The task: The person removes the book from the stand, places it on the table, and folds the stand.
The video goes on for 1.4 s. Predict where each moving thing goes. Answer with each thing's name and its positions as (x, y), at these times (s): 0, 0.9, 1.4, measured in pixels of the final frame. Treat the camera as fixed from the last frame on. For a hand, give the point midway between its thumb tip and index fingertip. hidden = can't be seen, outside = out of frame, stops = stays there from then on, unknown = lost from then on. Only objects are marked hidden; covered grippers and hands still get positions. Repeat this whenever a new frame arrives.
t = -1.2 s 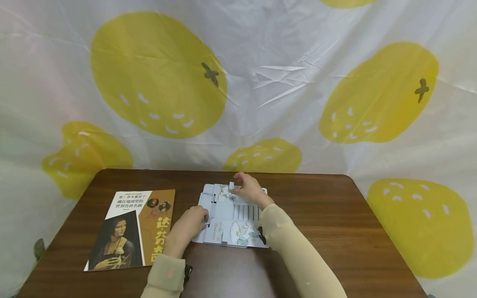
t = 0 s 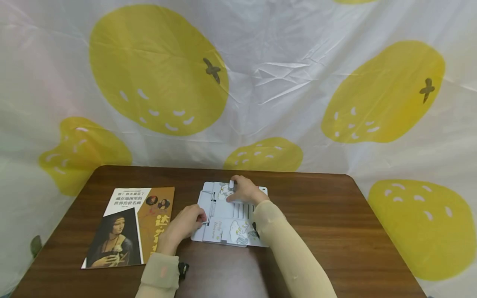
right hand: (232, 186) (230, 182) (225, 210)

